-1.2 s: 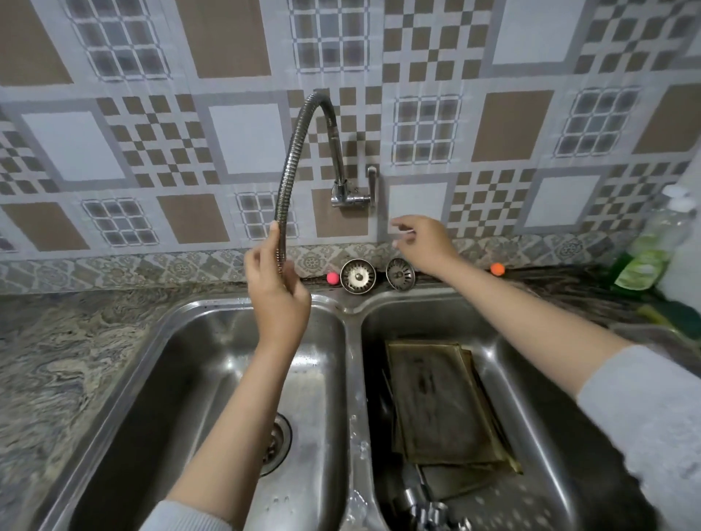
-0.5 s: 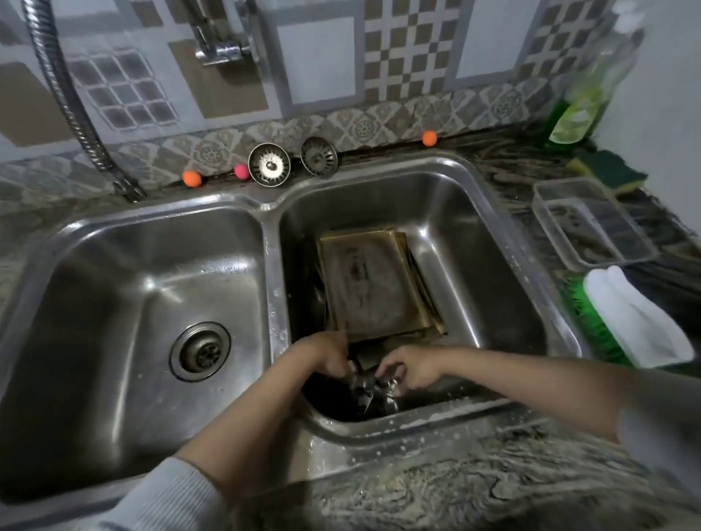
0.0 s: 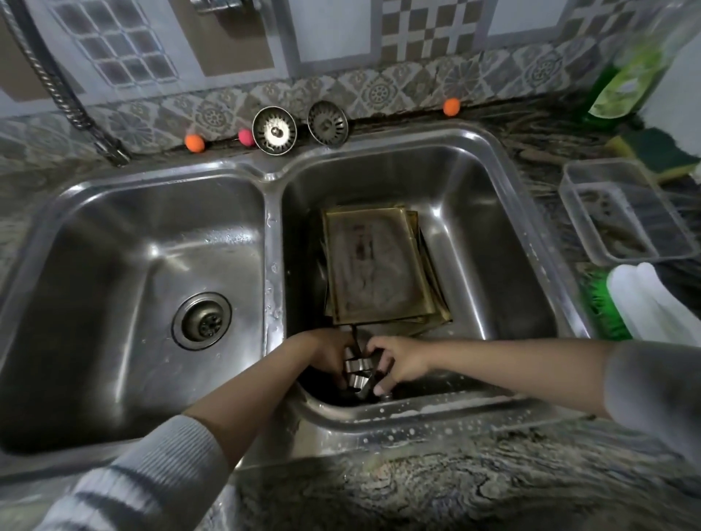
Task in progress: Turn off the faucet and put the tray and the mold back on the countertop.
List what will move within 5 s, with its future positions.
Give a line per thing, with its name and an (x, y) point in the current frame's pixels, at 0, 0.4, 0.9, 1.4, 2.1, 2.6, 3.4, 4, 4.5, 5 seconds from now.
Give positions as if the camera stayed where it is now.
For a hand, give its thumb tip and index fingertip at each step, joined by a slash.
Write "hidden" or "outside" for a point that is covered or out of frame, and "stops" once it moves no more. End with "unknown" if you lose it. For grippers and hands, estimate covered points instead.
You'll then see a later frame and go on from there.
stack of golden metal baking trays: (379, 266) (379, 266) (379, 266) (379, 266) (387, 280) (387, 281) (391, 284) (404, 240) (409, 202) (406, 144)
bunch of metal cookie cutter molds: (361, 373) (366, 373) (373, 272) (375, 272) (385, 283) (385, 285) (388, 285) (393, 245) (399, 209) (401, 172)
left hand: (347, 387)/(360, 355) (349, 385)/(356, 357) (362, 282)/(365, 255) (355, 255)/(336, 239) (389, 300)/(341, 274) (357, 312)/(342, 265) (364, 305)/(339, 265) (364, 265)/(344, 229) (398, 243)/(351, 183) (405, 210)/(377, 184)
right hand: (379, 391)/(367, 355) (371, 394)/(370, 369) (381, 296)/(382, 276) (399, 259)/(402, 228) (408, 281)/(421, 250) (414, 276)/(423, 249) (420, 279)/(435, 251) (410, 247)/(429, 199) (417, 241)/(421, 188) (418, 205)/(422, 147)

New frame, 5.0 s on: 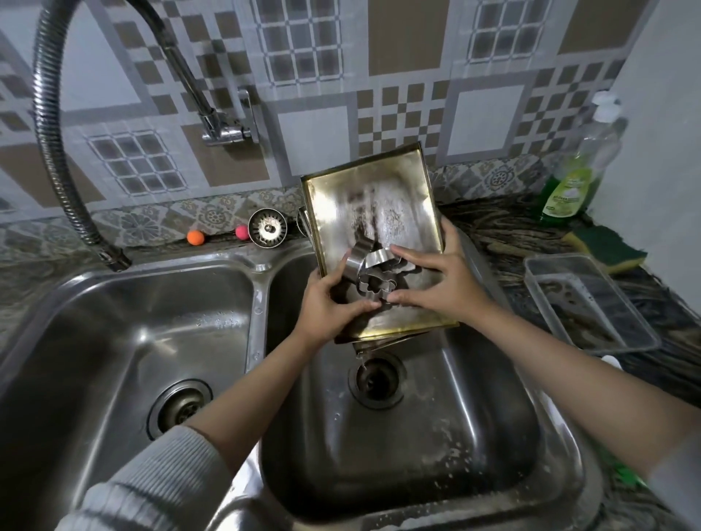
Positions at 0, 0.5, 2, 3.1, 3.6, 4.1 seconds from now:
stack of golden metal baking trays: (378, 245) (378, 182) outside (83, 436) outside outside
bunch of metal cookie cutter molds: (375, 269) (378, 227) (358, 158) (67, 426) outside outside
left hand: (379, 303)/(356, 276) (383, 255)/(359, 225) (384, 184)/(332, 118) (81, 468)/(95, 431) outside outside
right hand: (389, 300)/(391, 249) (393, 256)/(397, 200) (401, 200)/(399, 86) (59, 483)/(91, 401) outside outside

